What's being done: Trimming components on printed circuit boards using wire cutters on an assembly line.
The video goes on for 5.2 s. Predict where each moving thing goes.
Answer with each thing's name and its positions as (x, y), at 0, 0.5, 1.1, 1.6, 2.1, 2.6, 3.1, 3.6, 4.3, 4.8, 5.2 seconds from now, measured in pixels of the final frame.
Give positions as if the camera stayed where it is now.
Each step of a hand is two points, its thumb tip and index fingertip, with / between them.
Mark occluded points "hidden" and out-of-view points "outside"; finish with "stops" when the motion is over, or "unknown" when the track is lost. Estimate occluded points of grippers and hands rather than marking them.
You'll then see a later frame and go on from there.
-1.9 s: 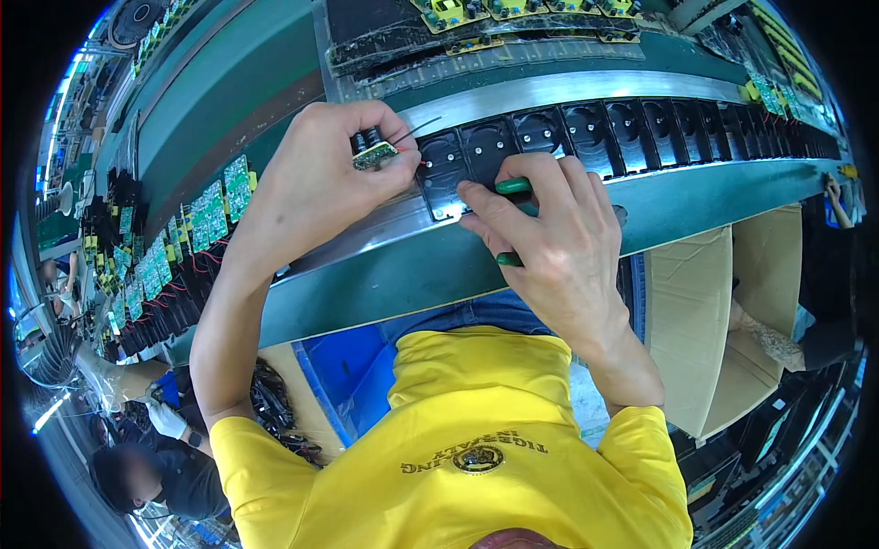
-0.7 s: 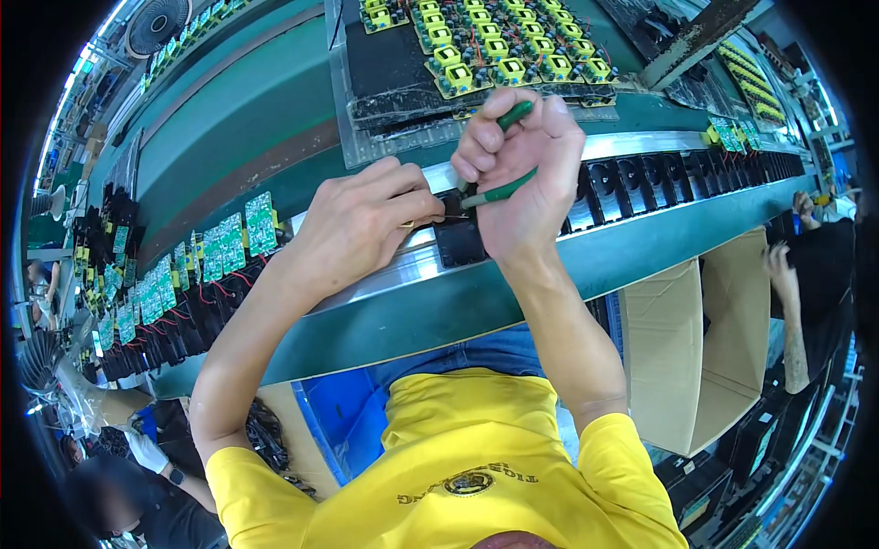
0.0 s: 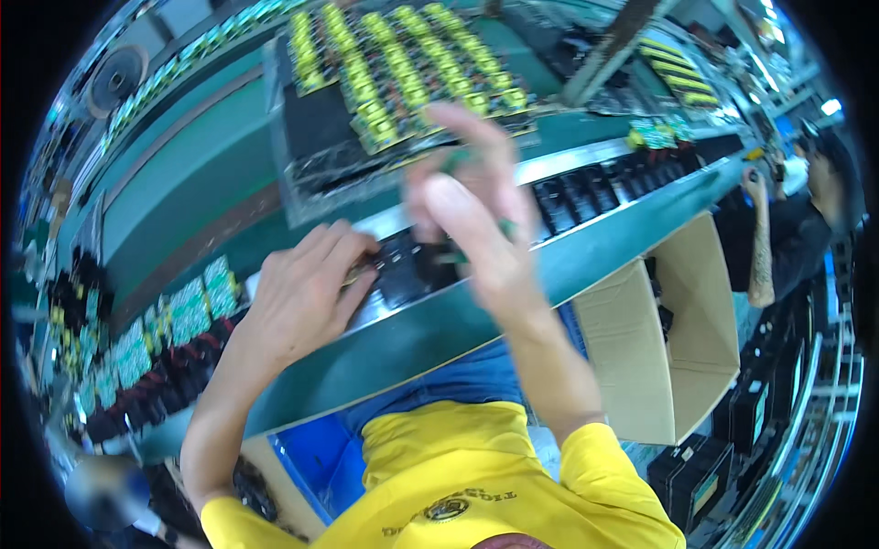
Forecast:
green-handled wire cutters: (467, 213) (465, 289) (465, 290) (464, 289) (463, 289) (463, 289) (438, 210) (411, 226) (448, 286) (654, 194) (665, 177)
circuit board with wires: (349, 276) (358, 262) (361, 258) (362, 257) (362, 258) (378, 258) (375, 259) (381, 260) (391, 196) (241, 254) (238, 264)
black plastic housing: (396, 272) (396, 272) (396, 272) (396, 272) (396, 272) (396, 272) (396, 272) (396, 272) (401, 266) (282, 327) (275, 321)
left hand: (362, 273)/(364, 264) (379, 254)/(376, 252) (380, 250)/(378, 252) (380, 249)/(376, 252) (380, 251)/(376, 254) (387, 250)/(385, 248) (382, 258)/(380, 258) (390, 256)/(385, 257) (397, 212)/(399, 184) (268, 318)/(292, 274) (340, 175)/(341, 146)
right hand: (426, 184)/(422, 115) (440, 292)/(435, 280) (438, 293)/(433, 281) unknown

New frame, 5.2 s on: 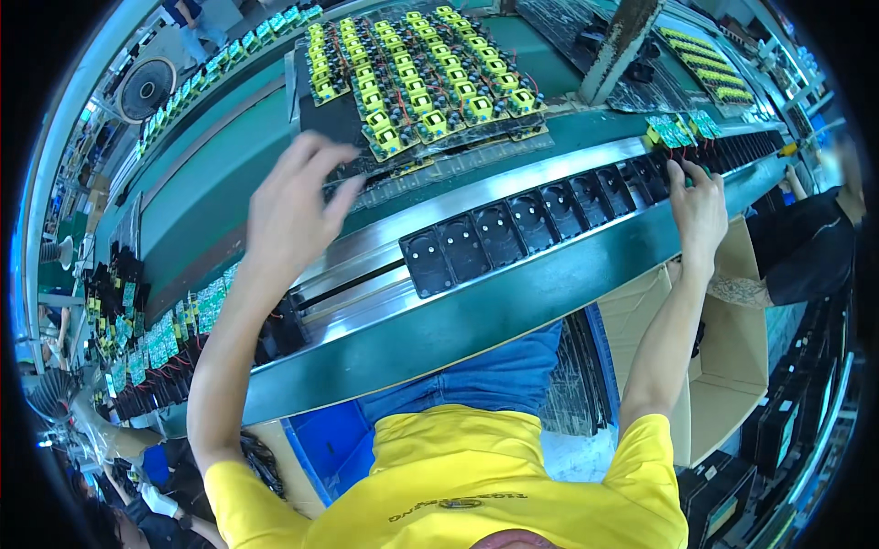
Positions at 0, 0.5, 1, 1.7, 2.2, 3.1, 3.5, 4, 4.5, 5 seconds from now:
green-handled wire cutters: (691, 181) (687, 181) (551, 262) (588, 285) (588, 287) (532, 288) (484, 297) (452, 298) stops
circuit board with wires: (387, 141) (404, 141) (484, 254) (477, 316) (477, 306) (375, 277) (364, 247) (346, 251) stops
left hand: (347, 188)/(347, 161) (417, 159)/(405, 146) (470, 281)/(483, 136) (507, 338)/(508, 301) (494, 307)/(483, 301) (416, 277)/(417, 272) (395, 250)/(390, 247) (369, 254)/(366, 251) stops
right hand: (679, 167)/(687, 174) (661, 178)/(675, 169) (472, 309)/(487, 196) (513, 305)/(525, 290) (506, 287)/(526, 281) (474, 307)/(477, 272) (451, 301)/(450, 281) (428, 302)/(430, 288) stops

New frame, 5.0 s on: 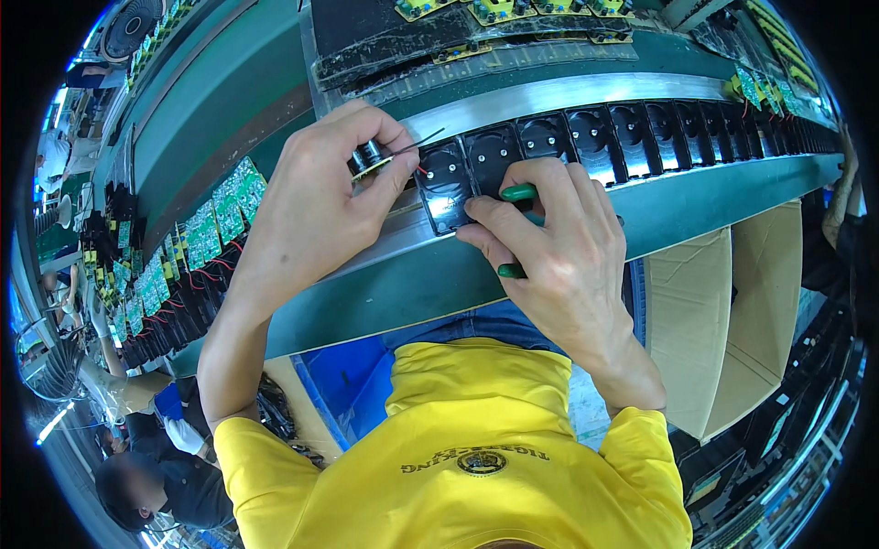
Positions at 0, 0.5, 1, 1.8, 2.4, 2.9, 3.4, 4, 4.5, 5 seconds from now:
green-handled wire cutters: (515, 220) (514, 221) (540, 139) (460, 142) (522, 231) (518, 227) (518, 227) (518, 226) (556, 218) (482, 110)
circuit board with wires: (369, 161) (389, 171) (392, 189) (394, 185) (395, 183) (400, 178) (405, 179) (417, 180) (417, 185) (428, 177)
left hand: (402, 162)/(397, 158) (405, 172)/(407, 163) (406, 183)/(416, 176) (425, 174)/(433, 166) (421, 177)/(426, 167) (422, 164)/(423, 161) (424, 164)/(428, 161) (428, 163)/(428, 164) (430, 179)/(426, 176) (438, 178)/(431, 174)
right hand: (475, 223)/(485, 207) (478, 228)/(481, 204) (608, 43)/(506, 46) (512, 43)/(484, 75) (502, 230)/(483, 206) (501, 227)/(479, 214) unknown

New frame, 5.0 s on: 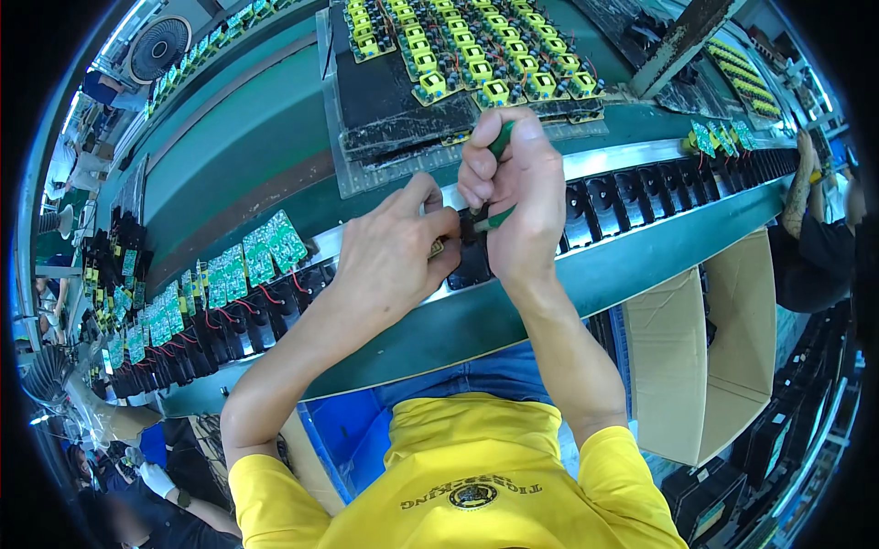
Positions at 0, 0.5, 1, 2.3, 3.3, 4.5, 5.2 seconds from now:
green-handled wire cutters: (492, 192) (515, 207) (512, 280) (717, 205) (751, 181) (593, 309) (620, 295)
circuit board with wires: (437, 246) (445, 242) (447, 180) (245, 257) stops
black plastic housing: (468, 257) (468, 257) (460, 251) (282, 314) stops
bunch of circuit boards in black housings: (724, 154) (724, 154) (724, 154) (724, 154) (724, 154) (691, 157) (691, 152)
left hand: (446, 246)/(441, 243) (448, 245)/(442, 241) (444, 188)/(469, 146) (308, 321)/(293, 277) (444, 110)/(435, 83) (606, 317)/(621, 266) (624, 303)/(637, 265)
right hand: (507, 125)/(471, 144) (504, 178)/(490, 157) (499, 285)/(490, 264) (707, 192)/(709, 177) (739, 166)/(740, 166) (679, 174)/(667, 112) (675, 176)/(657, 120)

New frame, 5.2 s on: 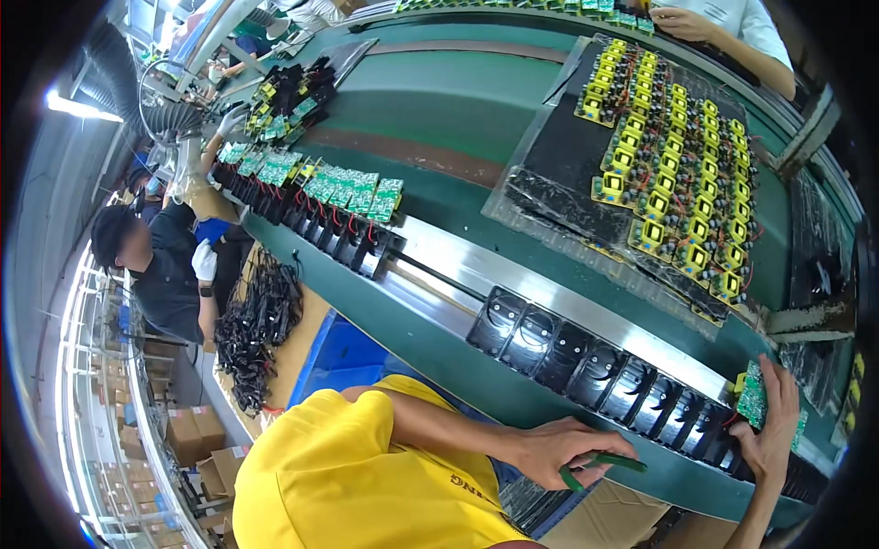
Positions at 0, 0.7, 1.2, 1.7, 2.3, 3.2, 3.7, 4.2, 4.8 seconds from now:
green-handled wire cutters: (593, 464) (543, 503) hidden hidden (501, 447) (789, 491) (783, 483) (704, 517) (561, 447)
circuit board with wires: (613, 187) (613, 187) (613, 187) (613, 187) (613, 187) (613, 187) (615, 203) (556, 315) (472, 370)
bunch of circuit boards in black housings: (758, 419) (676, 356) (322, 194) (330, 183) (281, 189) stops
left hand: (590, 472)/(627, 458) (534, 509)/(563, 504) (529, 508)/(549, 497) (523, 493)/(551, 482) (488, 475)/(550, 414) (574, 164)/(576, 150) (612, 211)/(612, 185) (561, 334)/(620, 242) (483, 381)/(540, 355)
right hand: (727, 425)/(763, 367) (669, 333)/(725, 271) (302, 190)/(334, 153) (315, 187)/(334, 142) (393, 490)/(575, 431) (791, 484)/(800, 482) (780, 473)/(796, 460) (722, 477)/(765, 449) (504, 395)/(507, 386)

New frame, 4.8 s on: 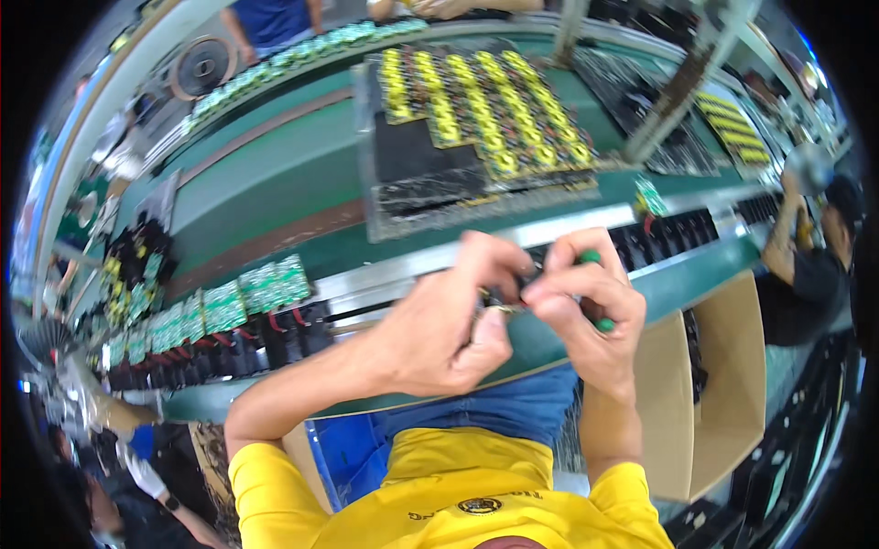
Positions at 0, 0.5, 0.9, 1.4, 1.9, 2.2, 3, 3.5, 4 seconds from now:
green-handled wire cutters: (595, 290) (560, 306) (496, 327) (483, 327) (484, 326) (485, 326) (484, 327) (513, 308) (461, 257)
circuit board with wires: (494, 302) (438, 329) (372, 286) (384, 278) (388, 277) (388, 275) (392, 272) (385, 286) hidden
left hand: (498, 323)/(520, 261) (492, 327)/(493, 314) (406, 292)/(405, 288) (408, 284)/(404, 279) (411, 284)/(408, 279) (408, 284)/(404, 280) (408, 279)/(401, 278) (403, 288)/(410, 282) (404, 287)/(415, 287)
right hand: (526, 306)/(524, 294) (528, 303)/(507, 287) (466, 326)/(462, 305) (457, 327)/(457, 310) unknown

